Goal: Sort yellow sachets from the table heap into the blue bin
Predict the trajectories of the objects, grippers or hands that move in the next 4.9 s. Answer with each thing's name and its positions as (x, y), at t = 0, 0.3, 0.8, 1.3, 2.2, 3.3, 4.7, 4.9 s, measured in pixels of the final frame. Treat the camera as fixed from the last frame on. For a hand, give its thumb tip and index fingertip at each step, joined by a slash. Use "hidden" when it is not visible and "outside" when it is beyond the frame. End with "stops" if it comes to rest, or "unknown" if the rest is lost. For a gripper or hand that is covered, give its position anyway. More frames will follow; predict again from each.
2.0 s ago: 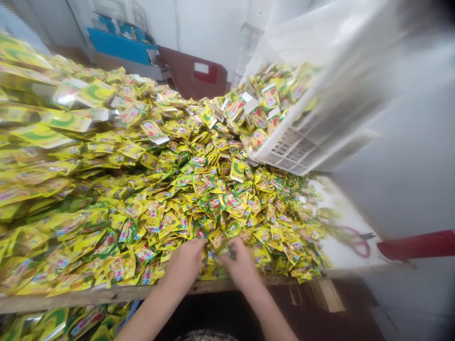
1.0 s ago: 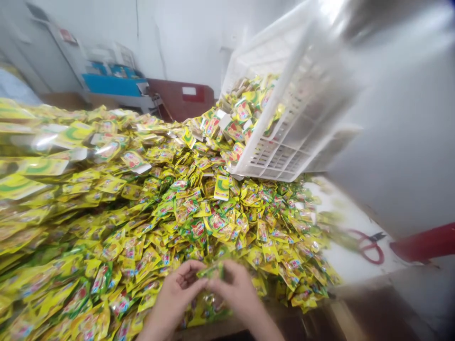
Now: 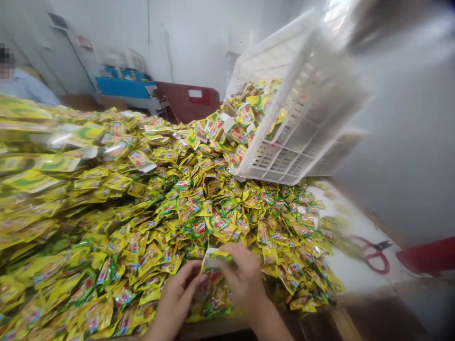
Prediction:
small yellow carton: (213, 266) (206, 282) (202, 289) (202, 289) (199, 294) (200, 300) hidden hidden
left hand: (206, 275)/(210, 265) (208, 292)/(211, 277) (206, 297)/(209, 289) (201, 289)/(207, 280) (193, 294)/(198, 280) (195, 306)/(197, 279) (160, 310)/(168, 303) (205, 226)/(206, 225)
right hand: (221, 261)/(218, 254) (216, 284)/(207, 279) (208, 285)/(207, 285) (211, 284)/(204, 283) (199, 291)/(199, 285) (206, 291)/(203, 296) (225, 237)/(217, 232) (235, 242)/(224, 236)

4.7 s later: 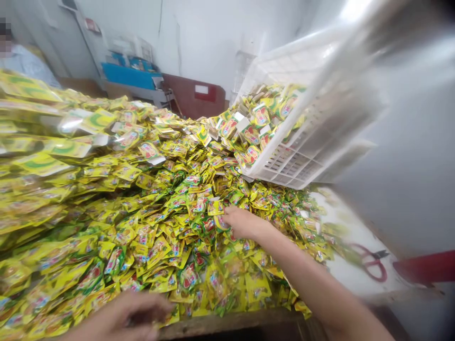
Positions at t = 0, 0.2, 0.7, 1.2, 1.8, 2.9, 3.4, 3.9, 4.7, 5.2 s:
small yellow carton: (218, 211) (221, 216) (220, 218) (207, 248) (203, 273) (202, 297) (206, 286) (206, 299) hidden hidden
bunch of yellow-green sachets: hidden hidden (247, 233) (222, 229) (206, 262) hidden hidden hidden hidden hidden
left hand: (176, 301)/(181, 295) (216, 222)/(216, 221) (219, 217)/(209, 196) (204, 251)/(206, 248) (208, 277)/(210, 269) (200, 296)/(204, 288) (203, 272)/(203, 261) (201, 298)/(206, 281) unknown
right hand: (234, 235)/(226, 229) (244, 239)/(233, 233) (245, 235)/(247, 228) (218, 230)/(220, 221) (213, 274)/(207, 269) (214, 290)/(210, 285) (211, 271)/(210, 267) (209, 300)/(211, 286) (225, 271)/(229, 267) (230, 266)/(235, 267)

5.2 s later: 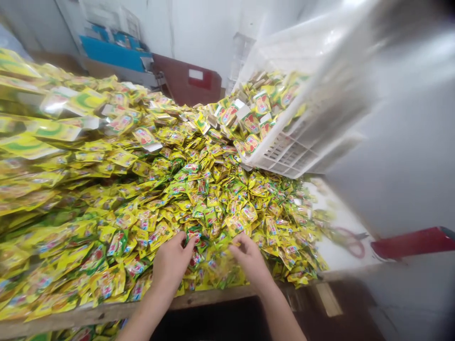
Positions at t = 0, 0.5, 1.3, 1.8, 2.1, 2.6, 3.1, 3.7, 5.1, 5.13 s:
bunch of yellow sachets: (229, 250) (214, 244) (238, 225) (241, 225) (223, 224) hidden hidden hidden hidden hidden
small yellow carton: hidden hidden hidden (208, 161) (219, 243) (217, 251) (216, 265) (213, 267) (212, 272) (212, 273)
left hand: (197, 236)/(187, 249) (215, 254)/(207, 246) (223, 177)/(226, 178) (212, 164)/(215, 159) (216, 244)/(223, 221) (222, 261)/(221, 241) (222, 275)/(224, 256) (223, 272)/(223, 258) (211, 273)/(216, 264) (211, 273)/(217, 265)
right hand: (231, 245)/(235, 247) (221, 238)/(224, 246) (237, 234)/(237, 228) (242, 236)/(240, 231) (225, 228)/(222, 222) (226, 259)/(216, 253) (225, 258)/(223, 259) (219, 265)/(218, 263) (217, 271)/(217, 267) (219, 272)/(217, 268)

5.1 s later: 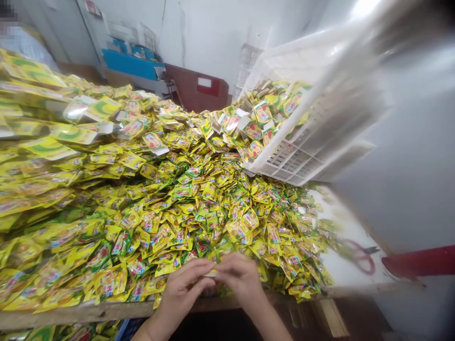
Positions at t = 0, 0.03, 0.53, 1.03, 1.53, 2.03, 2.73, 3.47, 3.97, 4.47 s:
small yellow carton: (211, 278) (211, 279) (173, 309) hidden hidden hidden hidden hidden hidden hidden
bunch of yellow sachets: hidden hidden hidden hidden (241, 220) (246, 226) (236, 237) hidden hidden hidden
small yellow carton: hidden hidden hidden hidden hidden (237, 161) (225, 249) (220, 262) (215, 264) (216, 265)
left hand: (210, 278)/(215, 270) (210, 279)/(216, 271) (177, 294)/(181, 276) unknown
right hand: (215, 278)/(216, 273) (217, 278)/(216, 274) (224, 235)/(216, 238) (216, 219)/(211, 216) (235, 226)/(234, 225) (248, 231)/(246, 232) (237, 243)/(240, 246) (230, 249)/(229, 248) (224, 248)/(219, 249) (223, 254)/(220, 252)

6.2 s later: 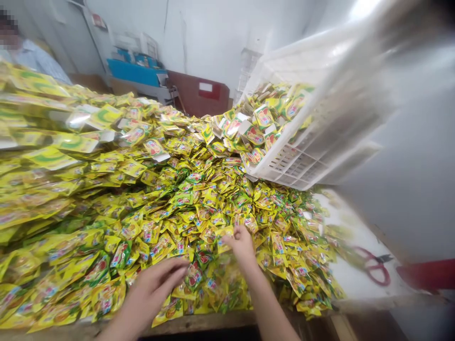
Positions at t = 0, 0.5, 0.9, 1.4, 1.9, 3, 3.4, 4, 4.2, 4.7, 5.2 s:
bunch of yellow sachets: (226, 238) (224, 238) (243, 231) (250, 241) (253, 239) (237, 245) (229, 254) (227, 265) (223, 264) (217, 281) (222, 272)
small yellow carton: hidden hidden hidden (238, 168) (234, 251) (219, 261) (218, 269) (222, 285) (221, 286) (216, 290) (218, 291)
right hand: (223, 236)/(232, 234) (224, 237)/(228, 237) (244, 227)/(242, 224) (251, 240)/(250, 238) (254, 239)/(253, 239) (236, 244)/(236, 241) (231, 252)/(231, 245) (229, 268)/(225, 265) (231, 280)/(225, 281) (223, 287)/(224, 287) (218, 298)/(217, 288)

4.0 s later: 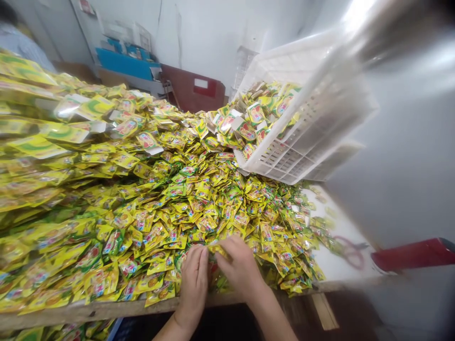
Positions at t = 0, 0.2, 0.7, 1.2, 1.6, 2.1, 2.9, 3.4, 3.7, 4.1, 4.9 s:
bunch of yellow sachets: (217, 249) (213, 248) (207, 263) (212, 256) hidden hidden hidden hidden hidden hidden hidden
bunch of yellow sachets: hidden hidden hidden hidden hidden hidden hidden hidden hidden (218, 232) (225, 225)
left hand: (207, 253)/(212, 250) (205, 261)/(210, 253) (212, 275)/(212, 259) (215, 274)/(216, 258) (204, 266)/(211, 255) (204, 267)/(208, 259) (210, 277)/(216, 268) unknown
right hand: (219, 252)/(215, 250) (220, 263)/(214, 263) (213, 269)/(213, 268) (207, 278)/(206, 269) (222, 258)/(223, 257) (214, 264)/(212, 261) (221, 272)/(217, 271) (218, 263)/(209, 252) (216, 262)/(207, 251) (222, 230)/(215, 228) (212, 250)/(206, 243)

